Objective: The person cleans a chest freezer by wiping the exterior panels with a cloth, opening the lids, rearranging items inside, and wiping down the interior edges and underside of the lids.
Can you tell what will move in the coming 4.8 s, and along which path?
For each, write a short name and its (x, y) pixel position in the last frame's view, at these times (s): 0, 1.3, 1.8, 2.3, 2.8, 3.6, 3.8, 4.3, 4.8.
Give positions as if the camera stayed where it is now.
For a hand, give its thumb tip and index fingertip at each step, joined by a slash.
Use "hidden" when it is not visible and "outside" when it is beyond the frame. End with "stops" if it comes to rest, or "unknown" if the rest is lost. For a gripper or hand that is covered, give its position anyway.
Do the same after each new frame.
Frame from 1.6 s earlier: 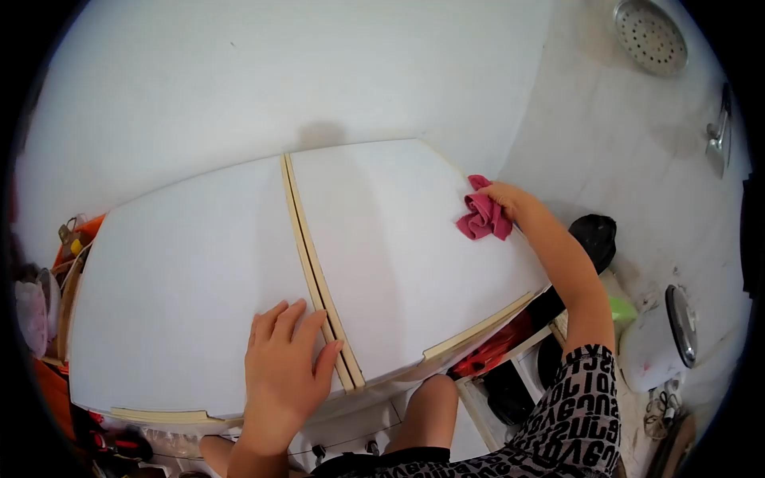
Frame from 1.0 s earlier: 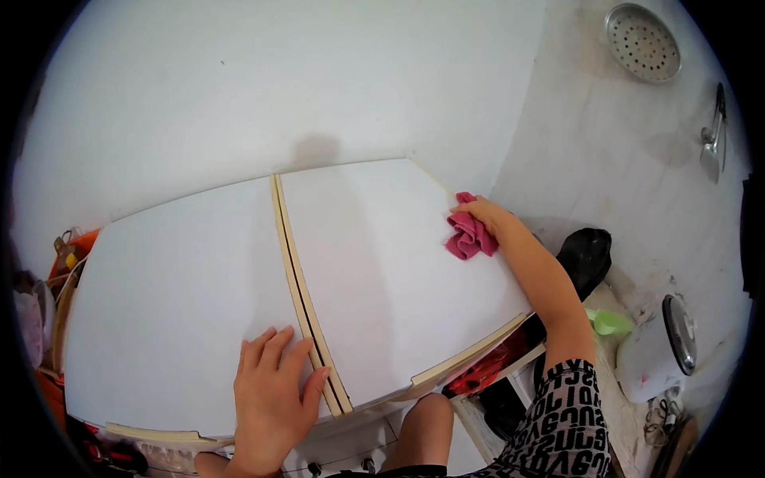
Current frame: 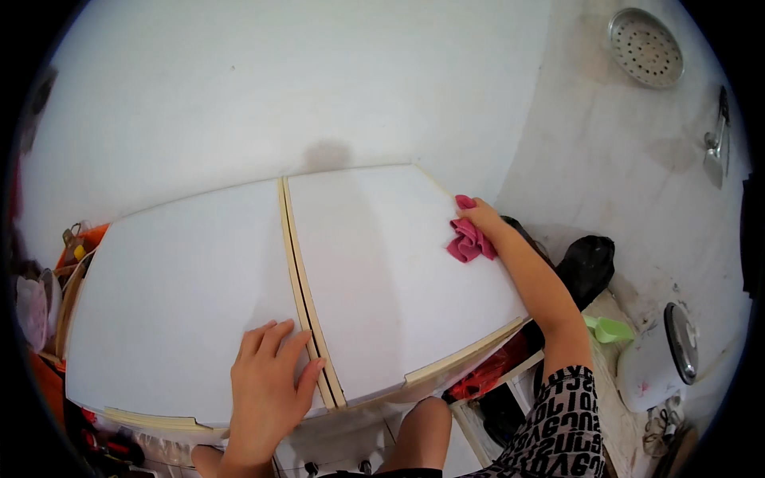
pink cloth: (470, 234) (401, 278) (455, 236) (470, 239) (424, 343) (496, 353) (447, 341) (473, 362) (467, 361)
left hand: (314, 364)/(304, 339) (318, 366)/(306, 338) (316, 364)/(303, 339) (315, 366)/(304, 340) (318, 367)/(306, 341) (309, 357)/(309, 338) (299, 353)/(299, 327) (308, 354)/(306, 332) (318, 355)/(312, 338)
right hand: (457, 213)/(460, 205) (371, 285)/(372, 247) (440, 229)/(441, 218) (462, 223)/(457, 210) (435, 351)/(423, 334) (513, 336)/(514, 319) (414, 364)/(426, 349) (472, 357)/(492, 342) (441, 365)/(484, 347)

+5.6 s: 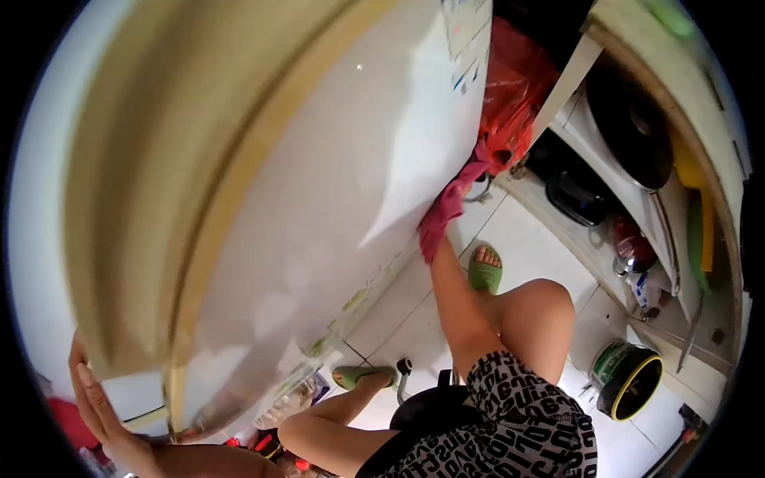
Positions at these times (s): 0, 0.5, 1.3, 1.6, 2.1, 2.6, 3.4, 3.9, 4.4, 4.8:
pink cloth: (452, 201) (394, 285) (254, 302) (169, 434) (166, 439) (180, 446) (175, 462) (219, 415) (198, 427) (282, 364)
left hand: (81, 364)/(84, 330) (83, 368)/(84, 328) (131, 445)/(119, 433) (153, 476)/(139, 472) (166, 476)/(160, 469) (174, 477)/(165, 469) (222, 462)/(214, 463) (230, 468)/(221, 467) (237, 450)/(234, 446) (258, 416)/(262, 412)
right hand: (447, 179)/(455, 170) (396, 255)/(399, 251) (244, 316)/(238, 288) (194, 445)/(178, 448) (185, 447)/(169, 447) (195, 448)/(183, 452) (184, 467)/(173, 468) (232, 418)/(215, 417) (208, 427)/(203, 430) (297, 369)/(289, 366)

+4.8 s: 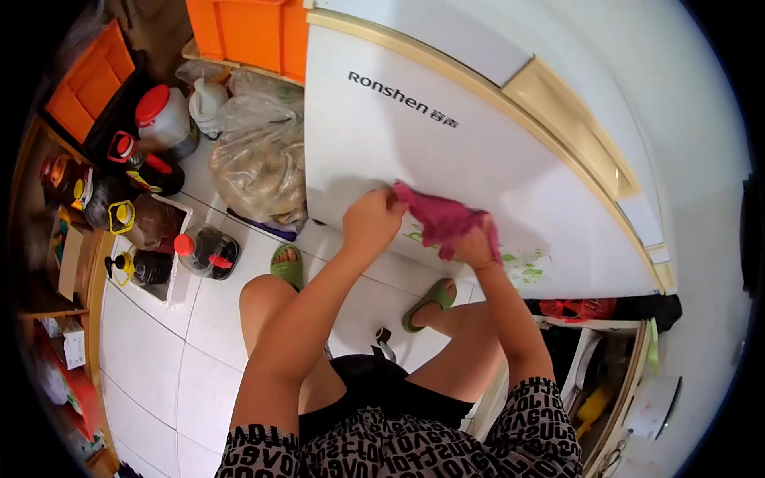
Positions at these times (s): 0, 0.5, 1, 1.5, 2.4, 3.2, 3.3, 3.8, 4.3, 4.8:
pink cloth: (445, 219) (495, 234) (494, 232) (359, 207) (391, 250) (444, 262) (419, 245) (396, 245) (486, 235) (598, 242)
left hand: (403, 203)/(390, 203) (414, 182)/(398, 204) (413, 177)/(402, 201) (271, 158)/(292, 164) (299, 198)/(307, 205) (358, 239)/(352, 237) (357, 241)/(350, 240) (366, 268)/(362, 264) (381, 270)/(376, 261) (380, 305)/(384, 294)
right hand: (449, 237)/(448, 227) (485, 241)/(482, 228) (481, 240)/(480, 224) (341, 202)/(326, 190) (364, 250)/(354, 241) (444, 268)/(432, 260) (427, 260)/(414, 251) (401, 255)/(384, 249) (506, 255)/(486, 243) (587, 259)/(594, 245)

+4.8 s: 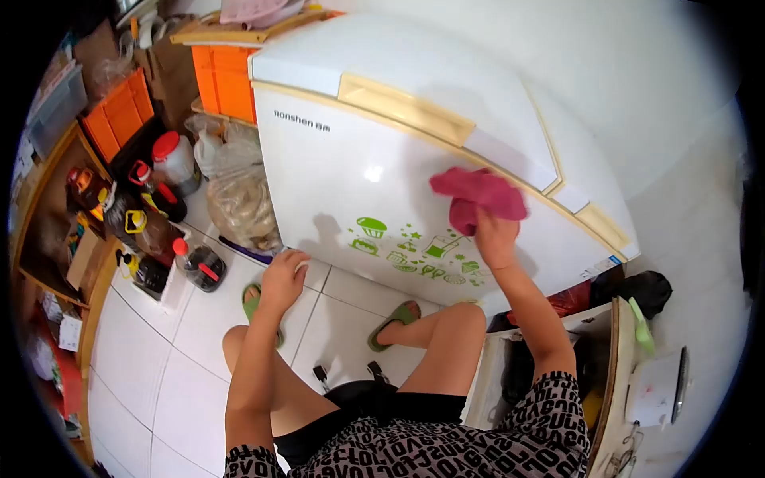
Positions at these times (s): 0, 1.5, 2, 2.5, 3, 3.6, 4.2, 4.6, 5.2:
pink cloth: (480, 195) (530, 107) (363, 57) (477, 66) (350, 7) (503, 72) (550, 121) (422, 27) (559, 129)
left hand: (304, 268)/(306, 259) (291, 36)/(261, 54) (247, 60)/(241, 74) (258, 61)/(254, 75) (271, 48)/(265, 69) (252, 61)/(238, 87) (248, 63)/(234, 88) (257, 57)/(245, 83) (258, 51)/(249, 63)
right hand: (478, 214)/(474, 197) (526, 97)/(529, 95) (370, 70)/(351, 51) (476, 78)/(479, 60) (339, 10)/(348, 11) (506, 77)/(510, 73) (551, 126)/(553, 114) (403, 24)/(410, 21) (557, 136)/(555, 123)

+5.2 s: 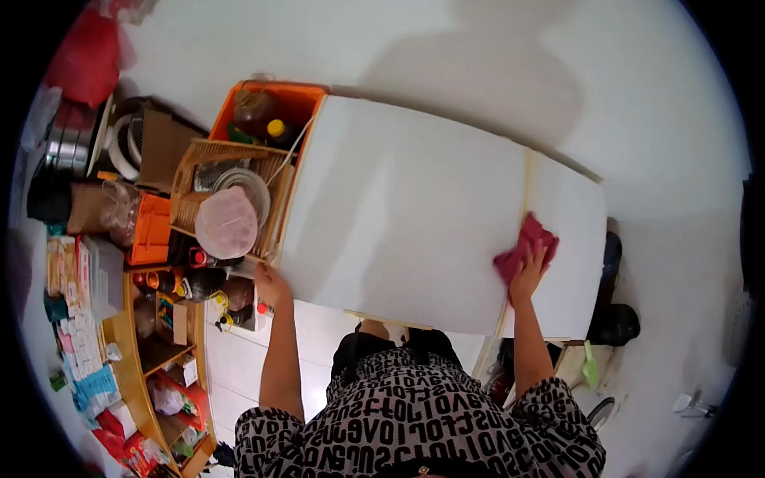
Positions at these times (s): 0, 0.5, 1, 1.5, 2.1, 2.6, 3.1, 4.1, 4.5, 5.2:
pink cloth: (526, 252) (558, 266) (559, 267) (559, 267) (556, 265) (552, 263) (511, 295) (572, 230) outside (630, 60)
large white freezer lid: (406, 215) (406, 215) (406, 210) (479, 163) (457, 53) (453, 71) (442, 64) (455, 54) (450, 51) (463, 55)
left hand: (267, 265)/(264, 262) (360, 307)/(353, 305) (353, 303)/(356, 302) (500, 266)/(445, 155) (542, 21)/outside (541, 21)/outside outside outside outside outside
right hand: (519, 263)/(525, 243) (551, 275)/(561, 260) stops

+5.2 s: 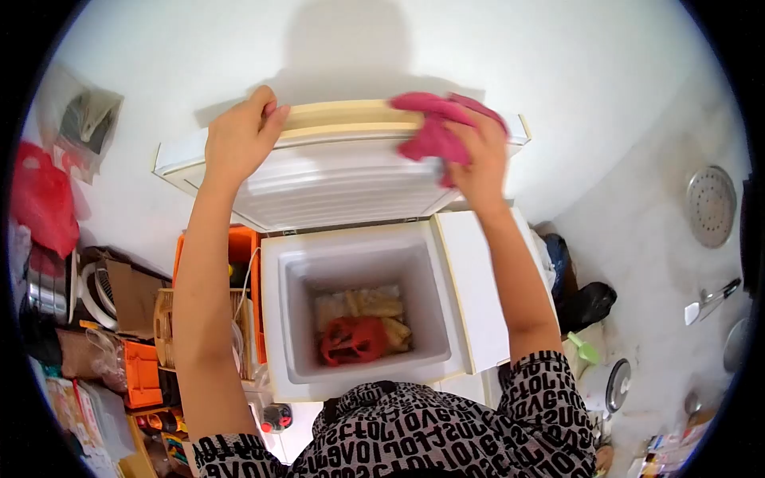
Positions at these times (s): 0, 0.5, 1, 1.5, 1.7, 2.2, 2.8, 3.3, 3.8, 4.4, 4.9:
pink cloth: (445, 129) (412, 124) (363, 120) (310, 120) (235, 134) (462, 122) (263, 130) (406, 122) (324, 113) (407, 113) (493, 131)
large white freezer lid: (344, 170) (337, 169) (328, 170) (322, 168) (328, 164) (322, 169) (340, 171) (338, 170) (346, 168) (351, 168) (344, 171)
left hand: (281, 108)/(265, 117) (285, 106)/(263, 115) (281, 97)/(262, 104) (195, 111)/(197, 119) (190, 110)/(194, 118) (191, 115)/(193, 128) (190, 109)/(192, 120) (192, 113)/(193, 123) (193, 107)/(192, 118) (193, 110)/(189, 121) (190, 116)/(189, 124)
right hand: (452, 153)/(448, 123) (428, 143)/(412, 118) (380, 129)/(361, 110) (309, 129)/(297, 119) (219, 141)/(209, 133) (468, 143)/(458, 114) (261, 143)/(248, 133) (395, 137)/(392, 115) (322, 129)/(310, 117) (378, 134)/(384, 107) (467, 143)/(487, 119)

